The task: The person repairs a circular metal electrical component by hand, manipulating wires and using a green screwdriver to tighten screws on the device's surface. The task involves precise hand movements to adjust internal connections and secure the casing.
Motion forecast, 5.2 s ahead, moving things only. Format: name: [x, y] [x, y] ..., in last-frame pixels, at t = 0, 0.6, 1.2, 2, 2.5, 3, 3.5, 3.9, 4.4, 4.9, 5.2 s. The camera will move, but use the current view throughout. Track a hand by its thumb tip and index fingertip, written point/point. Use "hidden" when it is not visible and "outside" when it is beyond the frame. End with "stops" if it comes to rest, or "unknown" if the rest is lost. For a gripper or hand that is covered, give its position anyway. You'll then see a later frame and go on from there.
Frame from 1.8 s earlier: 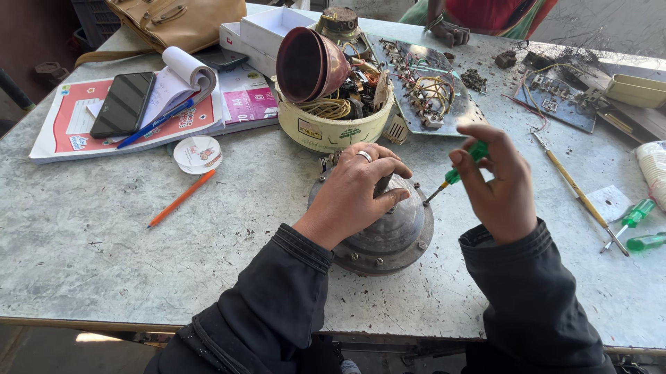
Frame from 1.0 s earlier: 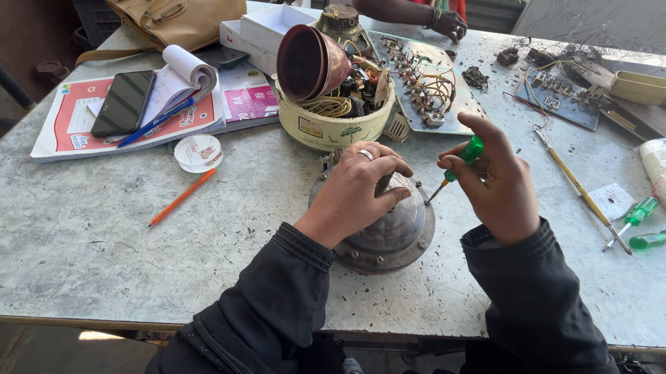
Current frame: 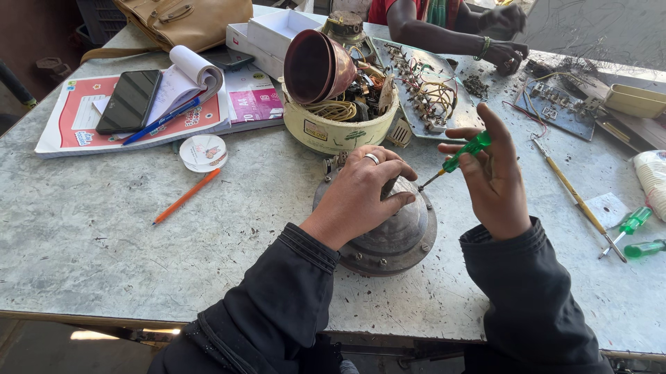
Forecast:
right hand: [462, 156]/[483, 109] [454, 156]/[481, 112] [460, 157]/[476, 116] [462, 157]/[478, 117] [455, 160]/[474, 114] [449, 158]/[473, 112] [446, 158]/[471, 121] [447, 157]/[466, 121] [453, 159]/[473, 119] stops

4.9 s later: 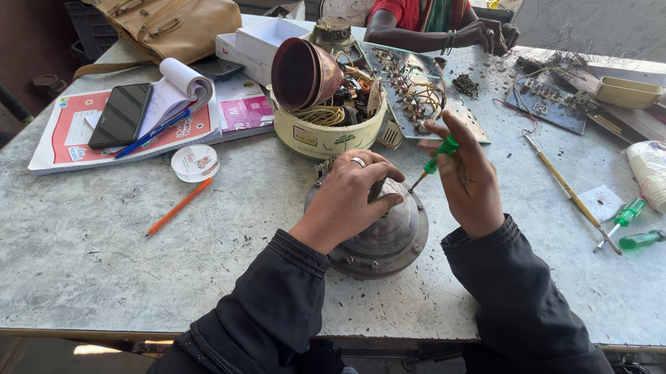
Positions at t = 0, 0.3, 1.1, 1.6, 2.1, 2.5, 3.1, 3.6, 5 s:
green-handled screwdriver: [435, 161] [437, 161] [436, 163] [438, 163] [466, 154] [450, 183] [453, 178] [452, 173] [444, 176]
left hand: [401, 202]/[399, 178] [402, 202]/[399, 179] [402, 203]/[399, 178] [400, 199]/[396, 171] [384, 192]/[387, 172] [386, 190]/[377, 176] [385, 189]/[367, 182] [386, 189]/[368, 181] [380, 194]/[363, 183]
right hand: [436, 157]/[448, 115] [439, 157]/[452, 116] [438, 159]/[447, 117] [440, 153]/[452, 119] [476, 136]/[505, 107] [457, 162]/[469, 122] [452, 157]/[465, 125] [454, 154]/[465, 122] [431, 169]/[445, 128]

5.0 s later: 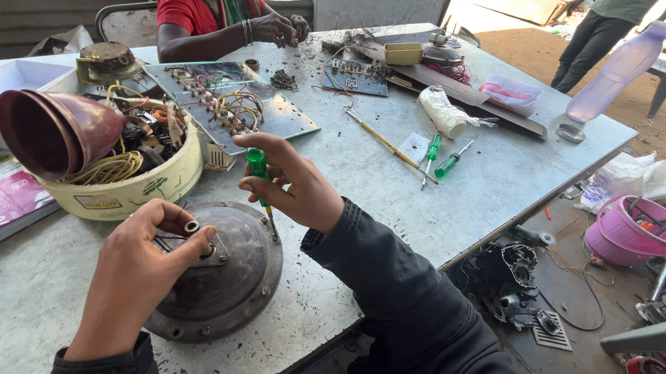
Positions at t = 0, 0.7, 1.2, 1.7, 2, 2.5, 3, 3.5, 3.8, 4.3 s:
green-handled screwdriver: [263, 190] [269, 189] [272, 191] [261, 194] [272, 192] [263, 195] [264, 196] [270, 192] [260, 198] [261, 208]
left hand: [208, 234]/[186, 229] [207, 231]/[200, 222] stops
right hand: [247, 187]/[242, 141] [256, 179]/[253, 142] [270, 178]/[257, 146] [257, 181]/[235, 138] [254, 180]/[265, 147] [261, 183]/[243, 146] [254, 181]/[235, 147] [253, 175]/[256, 149] [257, 181]/[235, 149] [260, 176]/[235, 160]

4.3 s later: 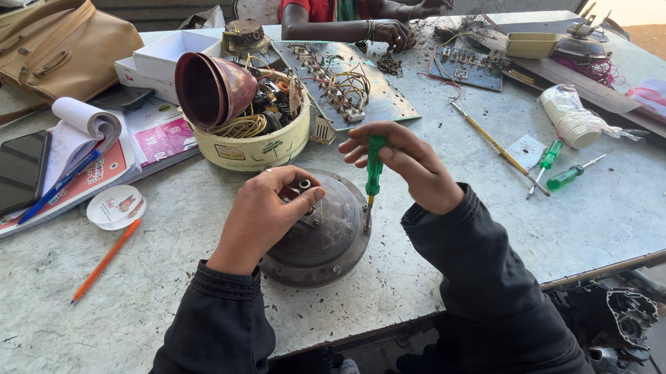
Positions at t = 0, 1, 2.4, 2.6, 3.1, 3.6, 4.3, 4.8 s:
green-handled screwdriver: [373, 181] [377, 181] [373, 167] [367, 167] [373, 163] [369, 172] [373, 153] [372, 153]
right hand: [378, 152]/[358, 133] [375, 163]/[373, 141] [362, 155]/[364, 131] [364, 163]/[356, 125] [356, 155]/[363, 121] [361, 166]/[360, 140] [374, 140]/[374, 112] [370, 141]/[372, 106]

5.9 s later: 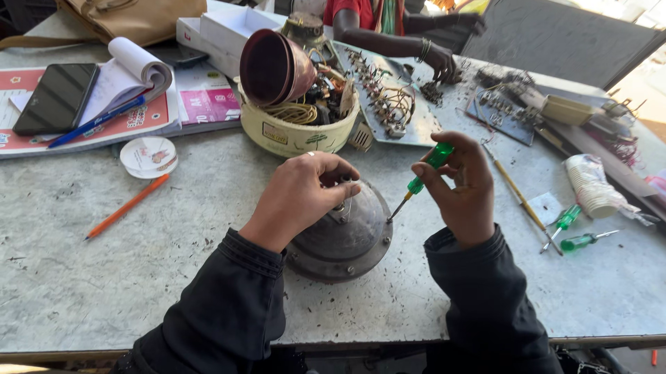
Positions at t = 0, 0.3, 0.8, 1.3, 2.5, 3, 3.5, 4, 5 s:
right hand: [416, 169]/[435, 138] [416, 173]/[426, 139] [421, 169]/[428, 133] [430, 161]/[439, 137] [420, 172]/[421, 154] [418, 173]/[416, 145] [413, 171]/[424, 146] [416, 168]/[423, 131] [423, 163]/[426, 126]

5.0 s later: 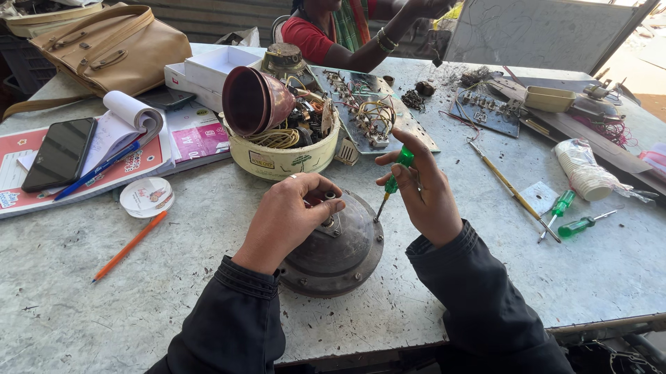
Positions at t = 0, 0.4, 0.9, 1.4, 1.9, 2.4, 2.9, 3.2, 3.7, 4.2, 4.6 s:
green-handled screwdriver: [393, 181] [393, 180] [398, 184] [398, 186] [393, 183] [392, 182] [392, 185] [390, 185] [392, 185] [392, 191] [402, 192]
right hand: [397, 168]/[394, 133] [396, 167]/[394, 132] [392, 168]/[397, 137] [389, 174]/[397, 148] [387, 179]/[393, 136] [390, 182]/[392, 136] [383, 176]/[394, 142] [382, 179]/[393, 143] [395, 174]/[394, 133] [396, 178]/[386, 151] [395, 170]/[399, 155]

